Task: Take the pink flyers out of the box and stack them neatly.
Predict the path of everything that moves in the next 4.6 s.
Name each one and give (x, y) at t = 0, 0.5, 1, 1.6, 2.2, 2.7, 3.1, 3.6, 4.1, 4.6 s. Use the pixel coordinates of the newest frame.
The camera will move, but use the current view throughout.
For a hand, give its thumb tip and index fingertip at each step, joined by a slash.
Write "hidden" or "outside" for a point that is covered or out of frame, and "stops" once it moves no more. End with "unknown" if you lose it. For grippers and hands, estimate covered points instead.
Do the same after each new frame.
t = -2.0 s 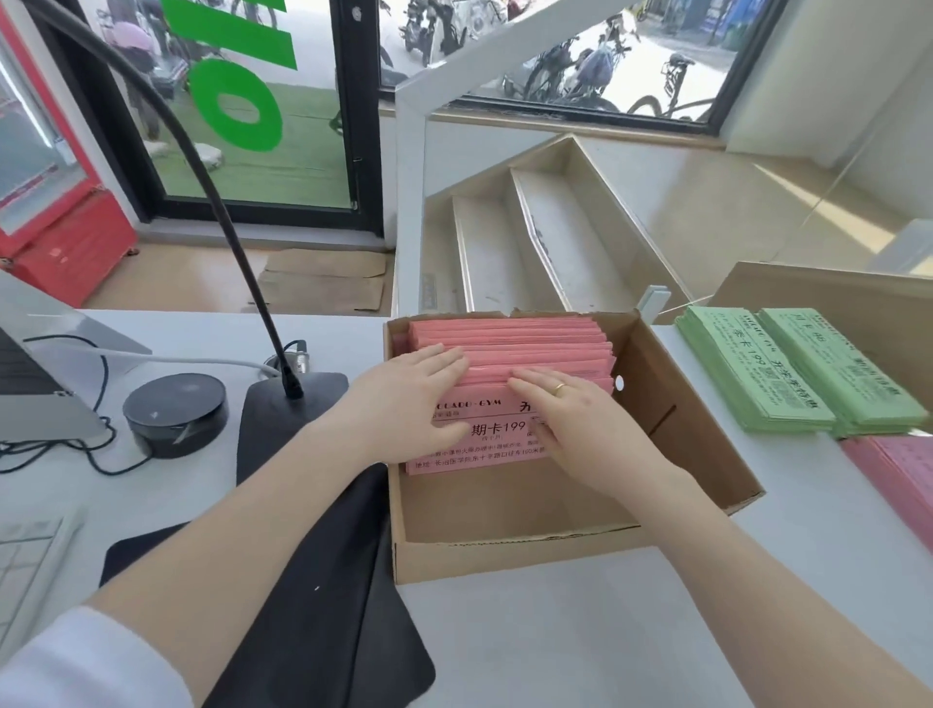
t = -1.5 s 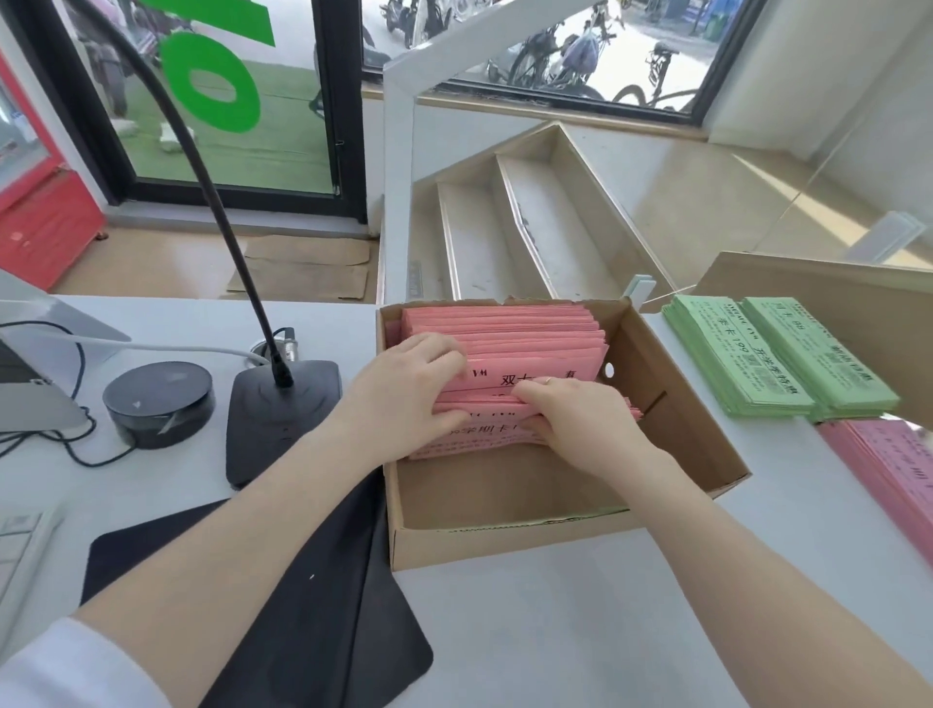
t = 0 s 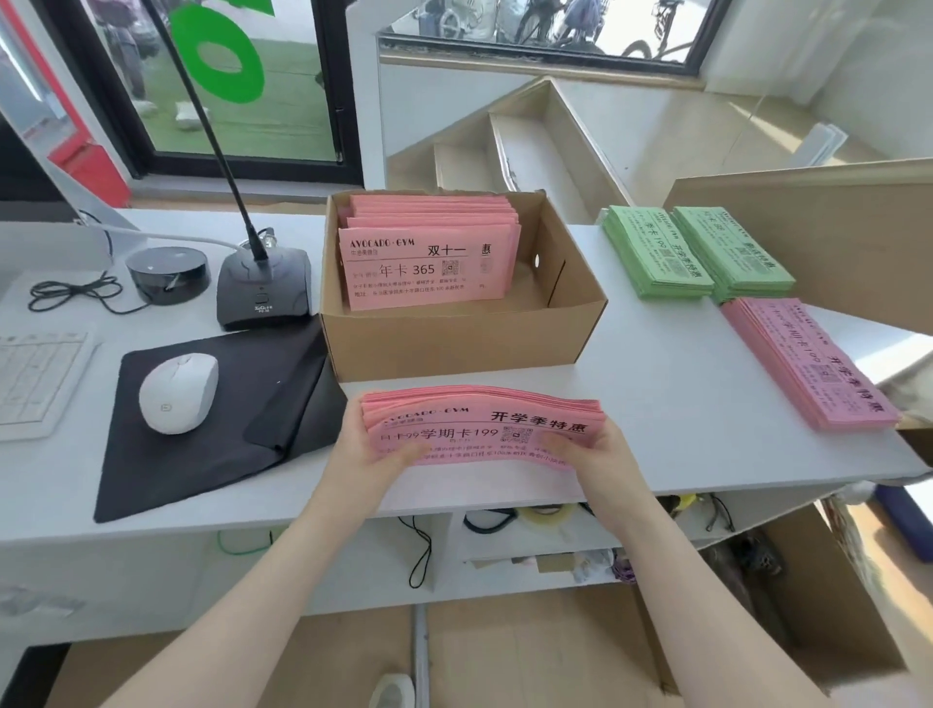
pink 199 semester-card flyer bundle: (481, 429) (499, 417) (634, 413) (762, 390) (745, 384) (740, 399) (747, 394) (745, 376) (746, 387) (751, 388)
left hand: (429, 434)/(406, 396) (399, 413)/(407, 383) (546, 366)/(571, 347) (760, 302)/(770, 296) (779, 319)/(790, 299) (777, 306)/(735, 297) (773, 312)/(733, 306) (840, 353)/(772, 345) (790, 281)/(734, 283) (781, 283)/(740, 275)
right hand: (536, 438)/(535, 408) (536, 429)/(538, 402) (733, 427)/(746, 401) (875, 368)/(870, 373) (856, 361)/(854, 366) (822, 304)/(793, 306) (850, 322)/(822, 326) (870, 365)/(845, 360) (822, 304)/(806, 304) (834, 298)/(833, 280)

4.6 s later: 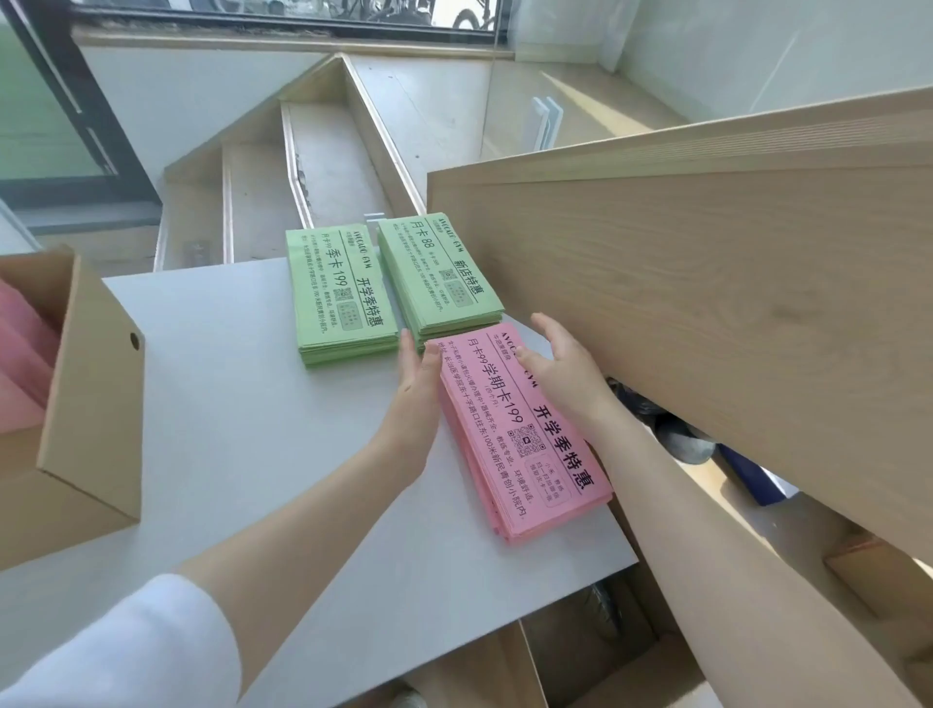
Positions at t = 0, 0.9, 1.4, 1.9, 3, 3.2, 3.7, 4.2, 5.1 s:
pink 199 semester-card flyer bundle: (519, 425) (539, 386) stops
pink 365 annual-card flyer bundle: (20, 387) (20, 387) (36, 415) (51, 415) (45, 659) (58, 659) (65, 643) (102, 608) (412, 460)
left hand: (436, 340)/(410, 324) outside outside outside outside outside outside outside (312, 414)/(295, 409)
right hand: (517, 343)/(528, 311) outside outside outside outside outside outside outside/(22, 662) (449, 536)/(456, 528)

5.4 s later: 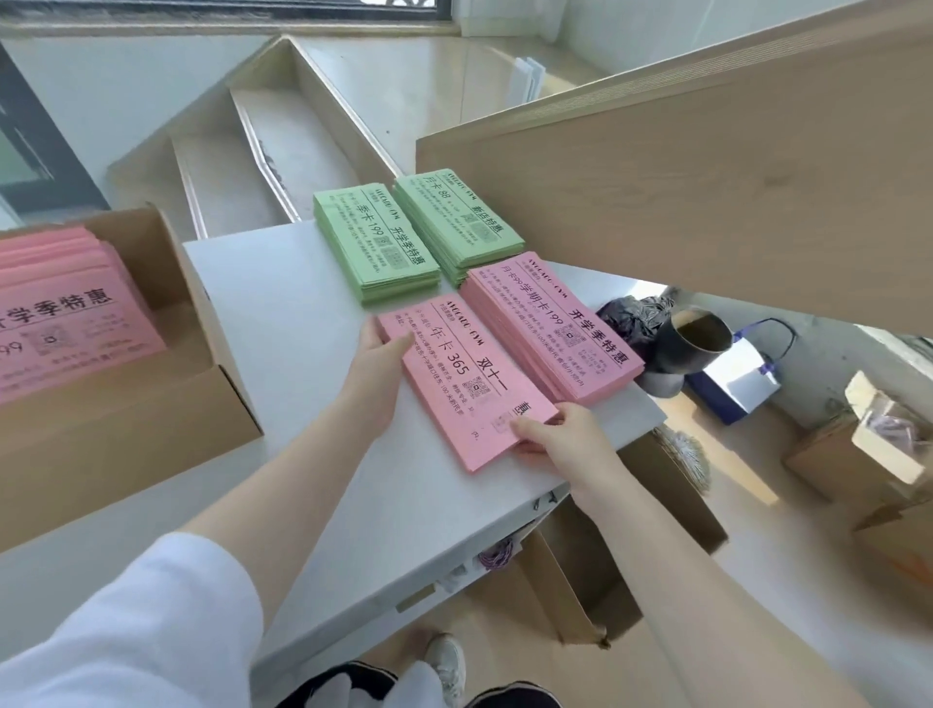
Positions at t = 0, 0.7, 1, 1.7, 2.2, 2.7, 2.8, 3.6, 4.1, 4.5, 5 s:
pink 365 annual-card flyer bundle: (464, 378) (456, 365) (458, 349) stops
pink 199 semester-card flyer bundle: (58, 333) (58, 333) (58, 333) (58, 333) (23, 363) (14, 367) outside (89, 613) (109, 608) (88, 568) (143, 541)
left hand: (408, 341)/(403, 314) (413, 356)/(413, 331) (379, 338)/(389, 298) outside outside outside outside outside outside outside outside
right hand: (507, 424)/(521, 416) (502, 425)/(529, 387) (427, 369)/(431, 348) outside outside outside outside (103, 626)/(119, 601) (132, 622)/(138, 567) (140, 577)/(135, 534) (215, 546)/(198, 494)

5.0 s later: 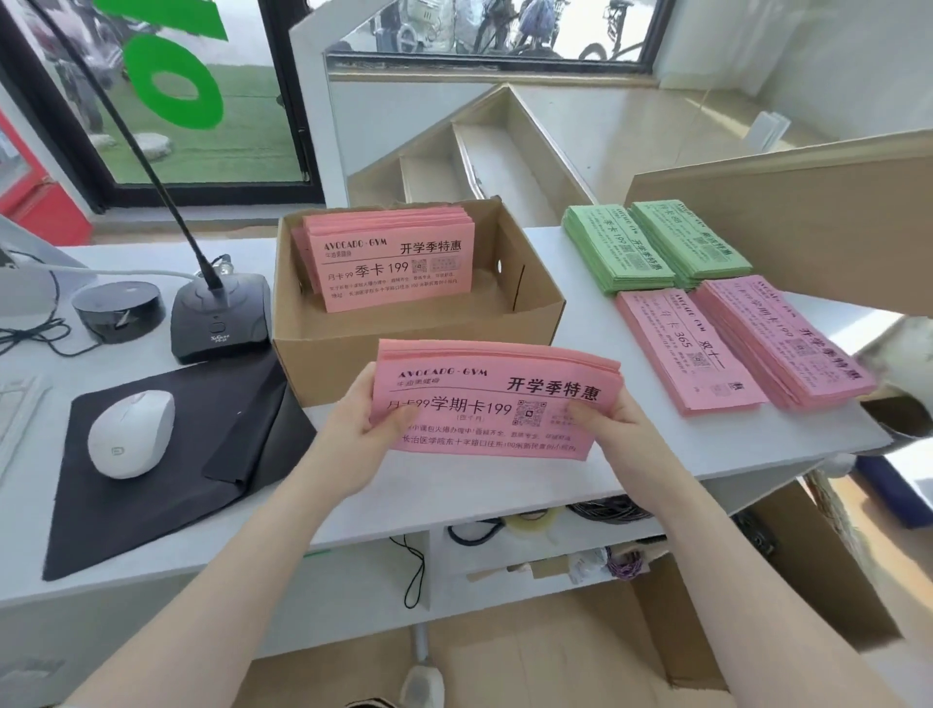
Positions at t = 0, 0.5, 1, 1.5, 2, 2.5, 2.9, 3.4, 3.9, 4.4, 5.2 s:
pink 199 semester-card flyer bundle: (493, 401) (656, 377) (697, 342) (686, 347) (676, 346) (684, 335) stops
pink 199 season-card flyer bundle: (394, 263) (394, 263) (394, 263) (394, 263) (394, 263) (394, 263) (394, 263) (394, 263) (392, 281) (398, 291) (460, 436)
left hand: (419, 403)/(423, 369) (602, 334)/(605, 319) (668, 317)/(653, 292) (654, 311)/(667, 290) (681, 334)/(644, 323) (673, 320)/(671, 292) (496, 236)/(523, 231) (339, 223)/(356, 214) (355, 254)/(360, 219) (351, 260)/(342, 251) (416, 427)/(406, 410)
right hand: (566, 405)/(556, 373) (745, 388)/(745, 379) (777, 362)/(783, 358) (744, 369)/(748, 359) (717, 368)/(727, 344) (702, 336)/(687, 316) (536, 264)/(515, 268) (390, 256)/(380, 218) (430, 275)/(400, 244) (413, 262)/(410, 258) (495, 409)/(500, 386)

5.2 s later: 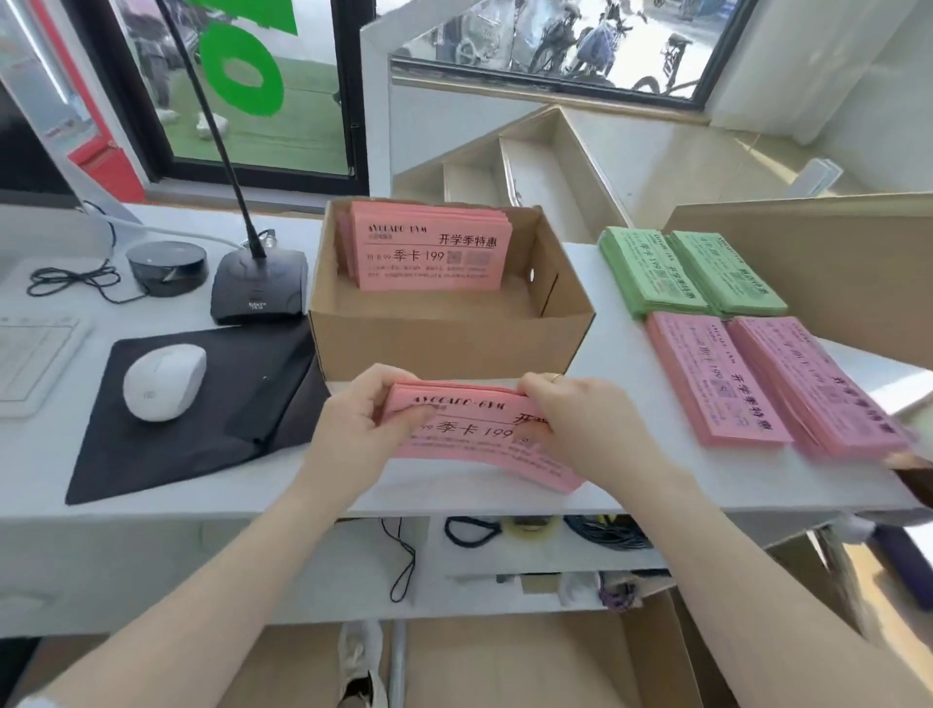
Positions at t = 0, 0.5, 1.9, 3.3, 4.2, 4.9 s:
pink 199 semester-card flyer bundle: (821, 380) (821, 380) (821, 380) (821, 380) (821, 380) (780, 399)
pink 199 season-card flyer bundle: (474, 431) (474, 442) (700, 394) (713, 378) stops
left hand: (435, 412)/(430, 392) (394, 438)/(399, 405) (638, 320)/(641, 322) (706, 365)/(662, 339) (705, 376)/(669, 339) (787, 325)/(772, 303)
right hand: (514, 407)/(521, 386) (540, 448)/(545, 404) (784, 432)/(798, 424) (737, 380)/(734, 366) (754, 365)/(746, 350) (820, 331)/(814, 320)

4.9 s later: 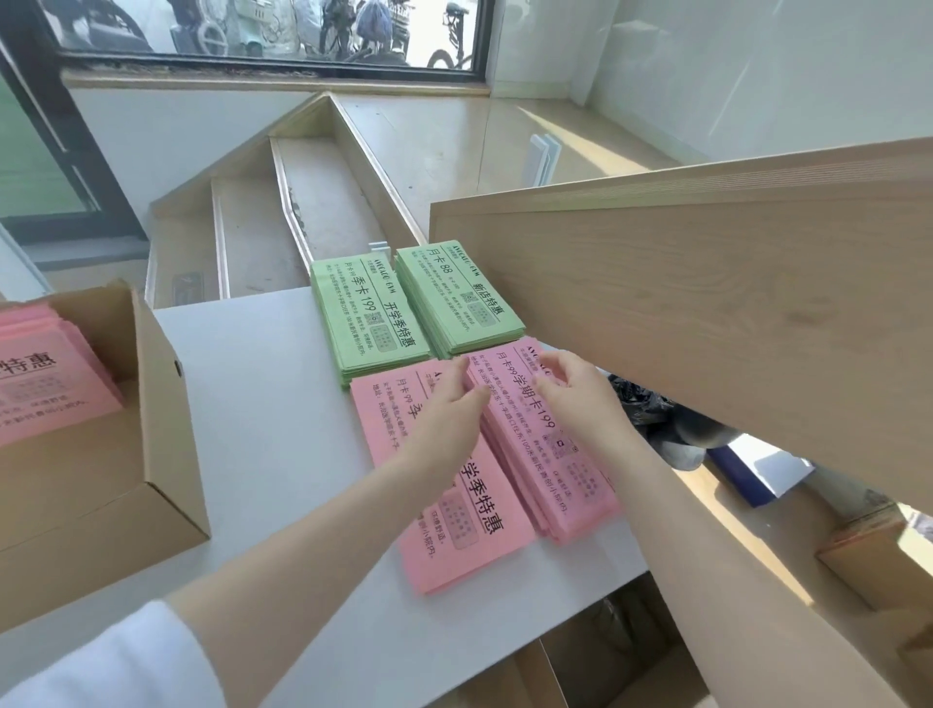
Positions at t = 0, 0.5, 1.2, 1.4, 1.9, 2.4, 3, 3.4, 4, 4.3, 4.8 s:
pink 199 semester-card flyer bundle: (542, 435) (541, 439) (563, 400) stops
pink 199 season-card flyer bundle: (47, 385) (47, 385) (47, 385) (47, 385) (47, 385) (63, 419) outside (41, 690) outside (101, 669) (177, 652)
left hand: (486, 384)/(475, 350) (505, 370)/(486, 364) (212, 417)/(238, 385) outside outside outside outside outside outside outside outside
right hand: (534, 373)/(534, 352) (543, 375)/(523, 363) (287, 389)/(265, 377) (47, 403)/(3, 403) outside outside outside outside outside outside outside

